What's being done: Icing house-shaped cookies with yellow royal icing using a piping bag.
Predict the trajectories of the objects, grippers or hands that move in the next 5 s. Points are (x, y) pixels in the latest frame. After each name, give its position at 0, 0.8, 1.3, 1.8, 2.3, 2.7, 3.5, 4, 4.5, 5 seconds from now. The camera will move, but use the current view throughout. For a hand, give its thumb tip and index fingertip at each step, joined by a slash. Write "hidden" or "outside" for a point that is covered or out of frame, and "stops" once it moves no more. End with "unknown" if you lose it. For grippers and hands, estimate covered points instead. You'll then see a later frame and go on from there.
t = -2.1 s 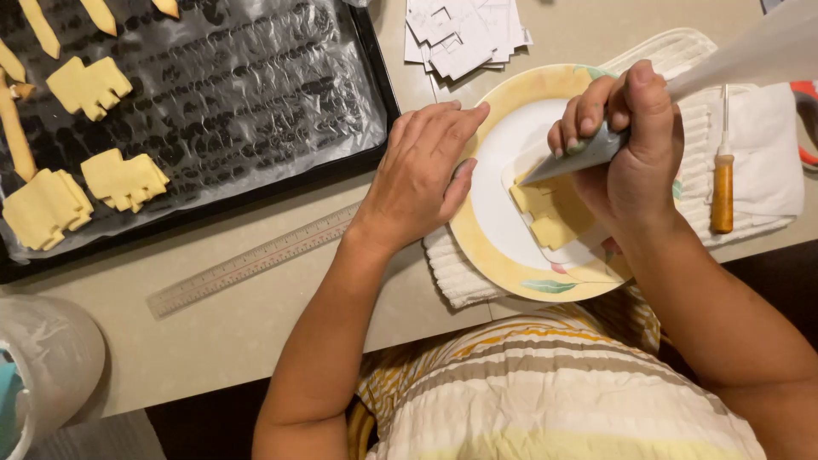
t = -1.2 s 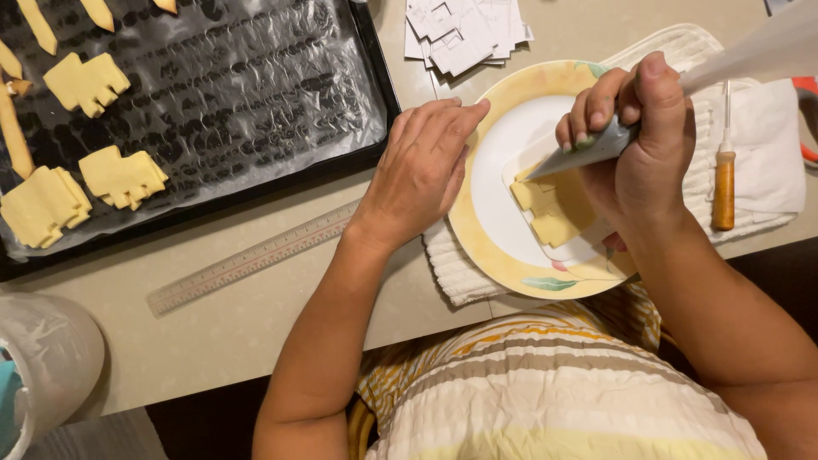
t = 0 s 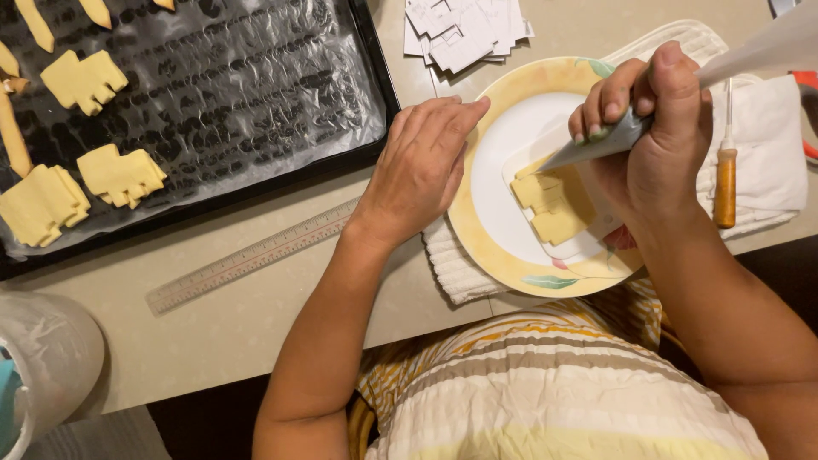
clear piping bag with grey icing: (625, 133) (640, 125) (651, 121) (658, 118) (644, 150) (596, 161) (592, 159) (604, 155) (617, 151) (633, 144)
right hand: (675, 60)/(653, 126) (689, 54)/(669, 123) (705, 51)/(678, 119) (714, 50)/(685, 116) (696, 82)/(669, 150) (624, 92)/(614, 150) (619, 86)/(610, 151) (635, 89)/(626, 144) (652, 85)/(639, 143) (673, 79)/(659, 141)

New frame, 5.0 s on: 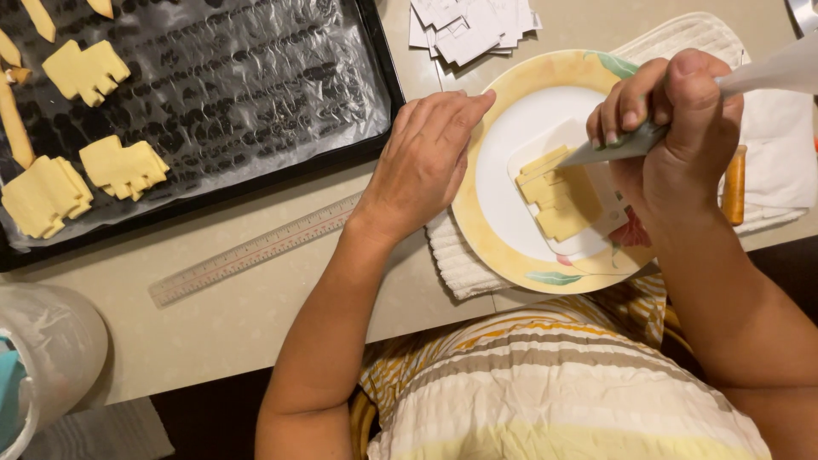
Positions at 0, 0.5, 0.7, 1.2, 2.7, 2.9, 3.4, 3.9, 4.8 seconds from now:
clear piping bag with grey icing: (645, 138) (662, 132) (669, 128) (674, 126) (617, 164) (624, 160) (632, 157) (678, 138) (674, 138)
right hand: (691, 70)/(673, 135) (713, 61)/(695, 128) (721, 60)/(699, 127) (732, 58)/(702, 126) (655, 94)/(639, 154) (666, 90)/(647, 154) (672, 86)/(658, 150) (732, 84)/(704, 142) (727, 85)/(699, 143)

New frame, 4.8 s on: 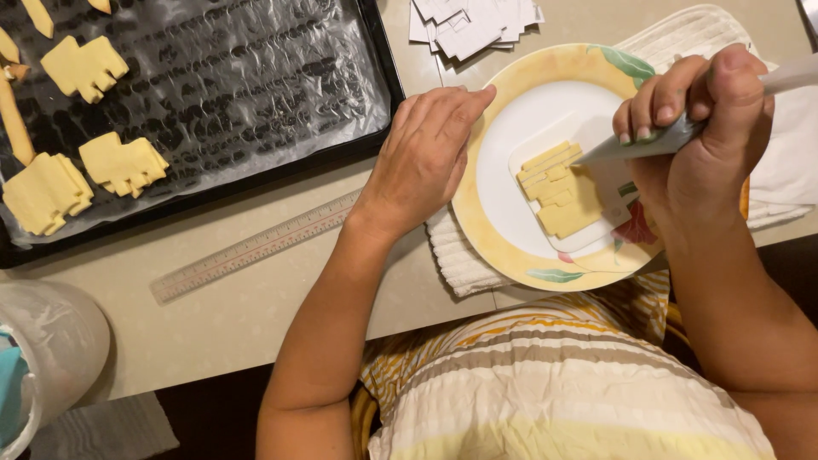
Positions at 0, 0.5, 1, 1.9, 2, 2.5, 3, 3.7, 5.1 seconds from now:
clear piping bag with grey icing: (679, 134) (689, 129) (694, 129) (614, 178) (615, 177) (632, 168) (645, 162) (688, 148) (698, 140)
right hand: (734, 80)/(705, 139) (747, 73)/(717, 133) (750, 76)/(720, 130) (651, 106)/(623, 169) (650, 108)/(633, 172) (674, 100)/(657, 162) (695, 93)/(670, 157) (745, 87)/(713, 149) (759, 87)/(726, 146)

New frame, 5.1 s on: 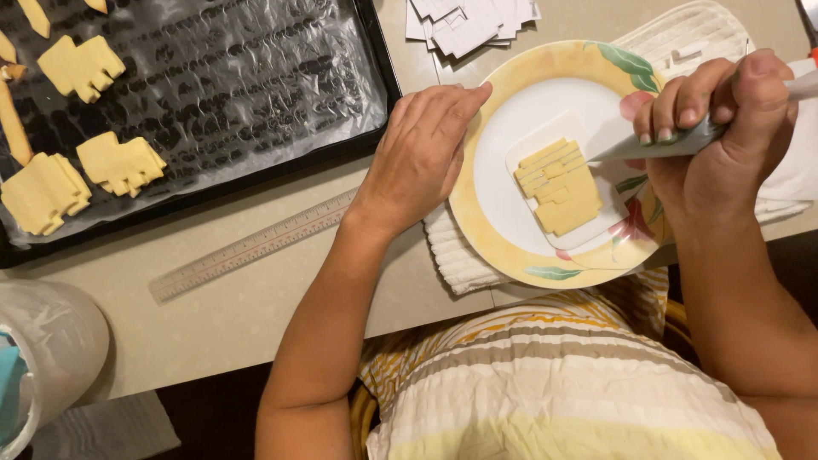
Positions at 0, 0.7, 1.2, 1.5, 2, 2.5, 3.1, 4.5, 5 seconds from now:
clear piping bag with grey icing: (698, 137) (639, 179) (632, 175) (644, 172) (668, 161) (687, 154) (702, 147) (644, 177) (667, 169)
right hand: (759, 83)/(725, 143) (692, 113)/(663, 171) (677, 108)/(657, 166) (691, 112)/(672, 171) (721, 101)/(693, 159) (743, 98)/(711, 157) (765, 88)/(726, 150) (694, 111)/(668, 167) (718, 117)/(694, 170)

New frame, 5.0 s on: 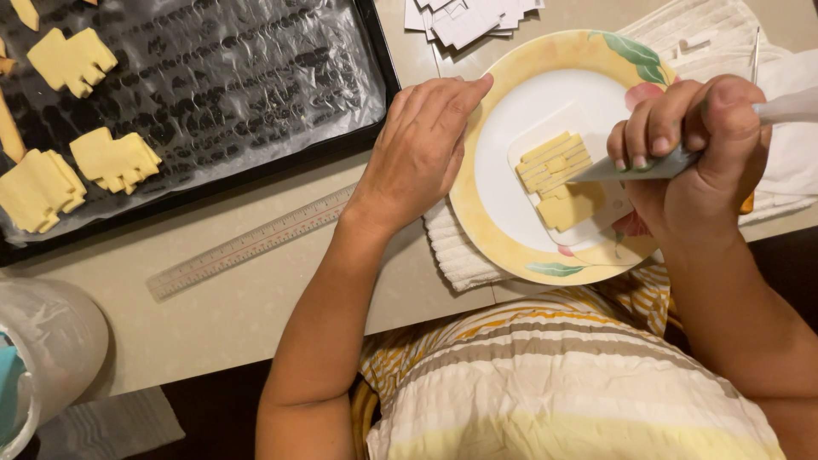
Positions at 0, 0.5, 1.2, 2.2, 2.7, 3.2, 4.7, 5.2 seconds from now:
clear piping bag with grey icing: (675, 162) (695, 155) (708, 151) (686, 181) (686, 181) (702, 174) (689, 195) (691, 192)
left hand: (454, 130)/(487, 73) (451, 131)/(485, 75) (450, 130)/(485, 77) (448, 129)/(467, 97) stops
right hand: (729, 108)/(703, 163) (755, 97)/(719, 160) (775, 93)/(733, 156) (752, 123)/(707, 181) (749, 125)/(709, 179) (767, 117)/(725, 181) (751, 140)/(707, 197) (752, 138)/(711, 194)

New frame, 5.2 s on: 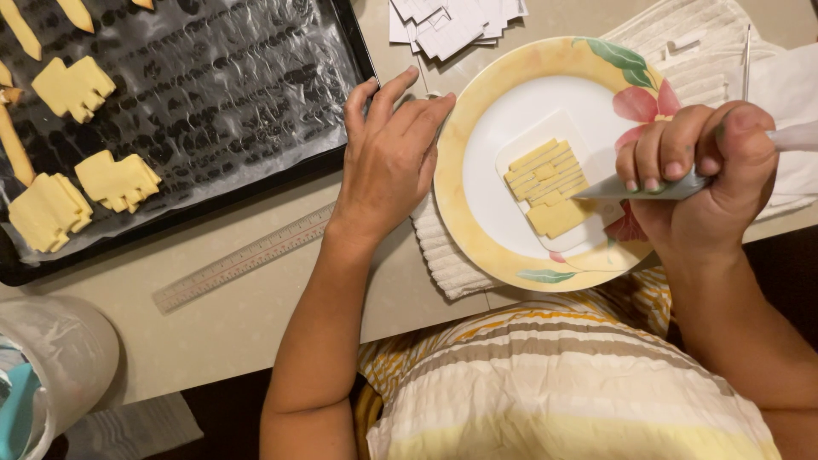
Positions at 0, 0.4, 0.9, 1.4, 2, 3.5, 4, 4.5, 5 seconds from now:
clear piping bag with grey icing: (688, 184) (703, 178) (714, 173) (676, 222) (624, 210) (750, 210) (641, 227) (640, 225) (656, 218)
right hand: (748, 126)/(709, 185) (766, 119)/(726, 181) (779, 122)/(737, 181) (754, 163)/(697, 219) (673, 152)/(647, 209) outside/(777, 203) (695, 172)/(661, 224) (689, 167)/(660, 223) (710, 159)/(677, 214)

